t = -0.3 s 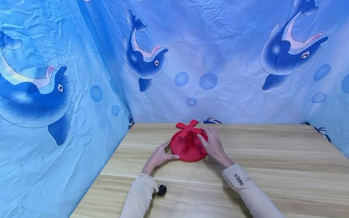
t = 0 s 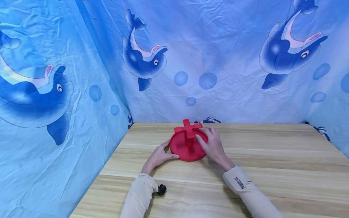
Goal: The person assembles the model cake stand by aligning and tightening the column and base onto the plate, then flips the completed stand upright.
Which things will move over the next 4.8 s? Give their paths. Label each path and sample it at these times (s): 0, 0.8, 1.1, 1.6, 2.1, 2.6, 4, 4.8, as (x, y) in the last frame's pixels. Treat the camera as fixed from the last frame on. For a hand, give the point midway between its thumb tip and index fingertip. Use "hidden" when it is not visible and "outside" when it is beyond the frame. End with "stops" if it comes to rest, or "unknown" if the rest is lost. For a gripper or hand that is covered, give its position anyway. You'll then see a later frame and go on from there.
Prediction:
right hand: (195, 134) (197, 131) (195, 134) (197, 130) (197, 131) (196, 134) (205, 145) (202, 146)

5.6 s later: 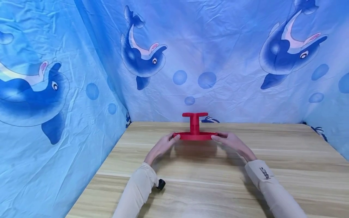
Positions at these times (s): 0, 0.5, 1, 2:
red round cake stand plate: (195, 137) (201, 135) (203, 138) (208, 135)
red cross-shaped base with column: (195, 116) (201, 116) (202, 129) (205, 156)
left hand: (174, 134) (181, 130) (180, 130) (181, 133)
right hand: (211, 135) (218, 132) (222, 133) (227, 133)

